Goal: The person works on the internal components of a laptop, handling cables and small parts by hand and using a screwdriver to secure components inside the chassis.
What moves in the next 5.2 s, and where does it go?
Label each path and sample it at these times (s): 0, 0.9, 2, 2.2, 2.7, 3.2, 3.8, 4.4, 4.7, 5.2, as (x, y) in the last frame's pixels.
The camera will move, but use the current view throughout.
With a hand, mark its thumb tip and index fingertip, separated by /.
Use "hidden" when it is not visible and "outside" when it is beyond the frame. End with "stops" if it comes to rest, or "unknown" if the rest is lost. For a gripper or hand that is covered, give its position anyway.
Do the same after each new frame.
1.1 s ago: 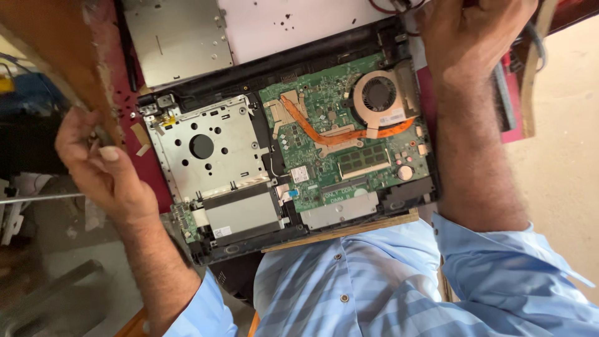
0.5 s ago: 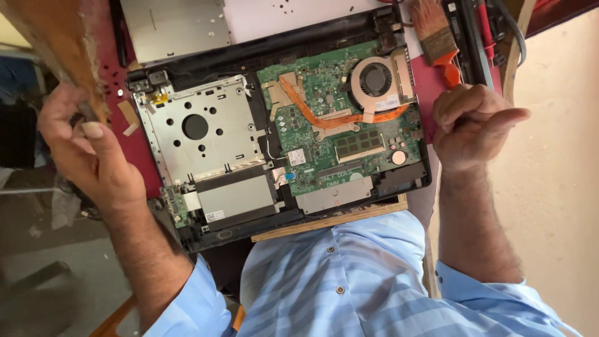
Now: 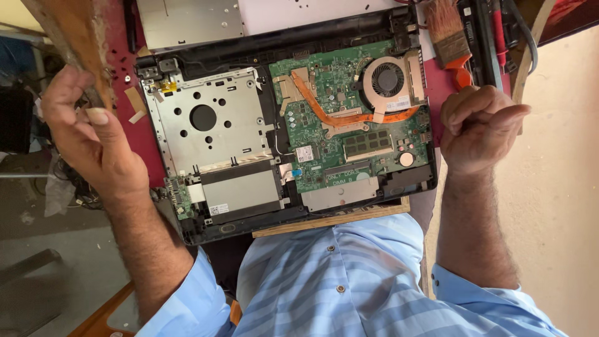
left hand: (103, 115)/(80, 78) (92, 114)/(79, 82) (90, 117)/(84, 91) (97, 112)/(104, 103) (97, 114)/(106, 83) (93, 113)/(102, 82) (80, 118)/(78, 83) (116, 126)/(136, 91) (119, 127)/(154, 98) (45, 149)/(98, 86)
right hand: (532, 115)/(466, 120) (509, 109)/(442, 117) (595, 137)/(502, 149) (558, 147)/(483, 156) (562, 141)/(486, 153) (551, 136)/(486, 153) (517, 124)/(482, 143) (518, 123)/(477, 142) (521, 121)/(475, 142) (527, 124)/(478, 145)

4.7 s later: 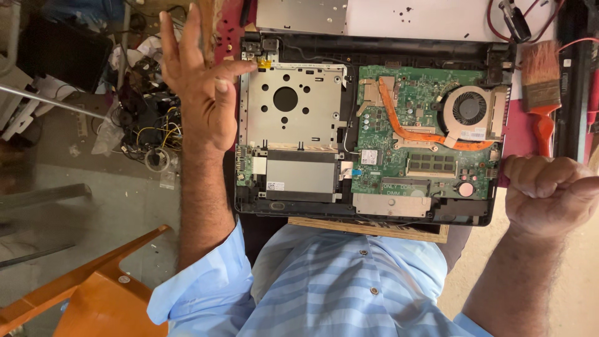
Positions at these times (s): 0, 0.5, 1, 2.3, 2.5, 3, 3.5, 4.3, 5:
left hand: (227, 86)/(254, 70) (170, 87)/(216, 47) (176, 83)/(217, 46) (159, 92)/(182, 33) (162, 90)/(183, 32) (161, 86)/(174, 23) (163, 88)/(181, 28) (164, 85)/(185, 31) (155, 76)/(179, 20)
right hand: outside/(543, 195) outside/(545, 200) outside/(547, 200) outside/(551, 199) outside/(550, 199) outside/(539, 191) outside/(531, 185) (596, 181)/(518, 184) outside/(525, 185)

